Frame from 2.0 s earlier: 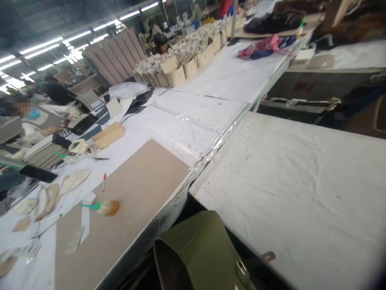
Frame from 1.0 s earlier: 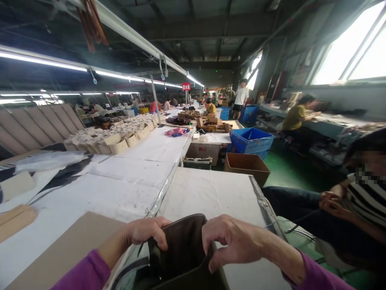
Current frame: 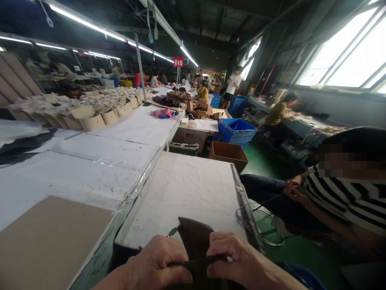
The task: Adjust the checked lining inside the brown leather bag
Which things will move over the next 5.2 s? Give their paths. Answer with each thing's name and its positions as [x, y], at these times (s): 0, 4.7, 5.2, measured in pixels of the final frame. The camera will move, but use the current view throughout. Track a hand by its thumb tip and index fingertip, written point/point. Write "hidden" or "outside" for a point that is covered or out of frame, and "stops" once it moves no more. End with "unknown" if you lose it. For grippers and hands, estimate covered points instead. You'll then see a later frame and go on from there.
olive-brown leather bag: [199, 258] outside outside
right hand: [207, 275]/[212, 271] [177, 280]/[170, 278] outside

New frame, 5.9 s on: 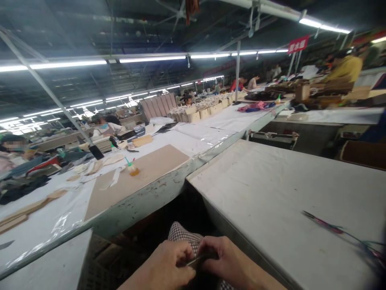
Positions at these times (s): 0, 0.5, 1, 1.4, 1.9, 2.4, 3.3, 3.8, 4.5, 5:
olive-brown leather bag: [201, 275] [199, 274] [194, 258] [191, 269] [189, 277] [193, 278] [198, 279] [197, 279] [198, 281] [199, 281]
left hand: [192, 272]/[193, 269] [192, 264]/[192, 266] [189, 247]/[191, 247] [187, 254]/[188, 254] [195, 254]/[194, 259] [194, 250]/[194, 257] [199, 253]/[193, 260] [199, 253]/[192, 261] [197, 252]/[192, 261] [196, 253]/[192, 263]
right hand: [206, 269]/[199, 261] [203, 257]/[203, 260] [200, 240]/[199, 242] [203, 250]/[199, 251] [208, 259]/[203, 260] [210, 258]/[203, 258] [210, 255]/[207, 259] [210, 256]/[208, 262] [210, 257]/[207, 263] [213, 262]/[209, 261]

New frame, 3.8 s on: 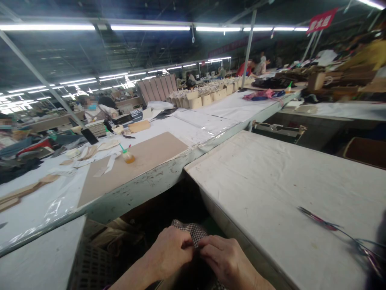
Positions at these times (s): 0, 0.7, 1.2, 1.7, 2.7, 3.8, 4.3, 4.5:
olive-brown leather bag: [190, 276] [191, 278] [192, 278] [197, 282] [195, 279] [198, 268] [197, 270] [192, 272]
left hand: [193, 250]/[186, 258] [192, 249]/[186, 258] [190, 251]/[186, 260] [194, 255]/[191, 269] [191, 265]/[187, 270] [188, 254]/[186, 258] [189, 254]/[186, 256] [187, 263]/[186, 259]
right hand: [205, 253]/[203, 259] [205, 254]/[202, 260] [207, 259]/[204, 258] [210, 264]/[209, 266] [204, 259]/[206, 264] [208, 247]/[204, 260] [215, 232]/[202, 251] [200, 264]/[195, 260]

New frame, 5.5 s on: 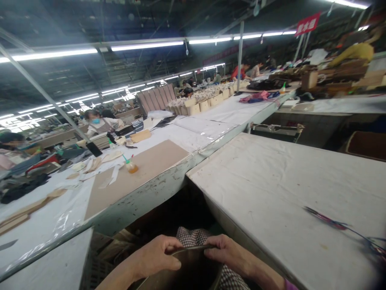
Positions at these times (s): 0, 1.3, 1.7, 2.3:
olive-brown leather bag: [188, 271] [171, 278] [190, 269] [157, 251]
right hand: [207, 255]/[203, 260] [185, 243]/[189, 251] [191, 247]/[191, 252] [196, 243]/[182, 232]

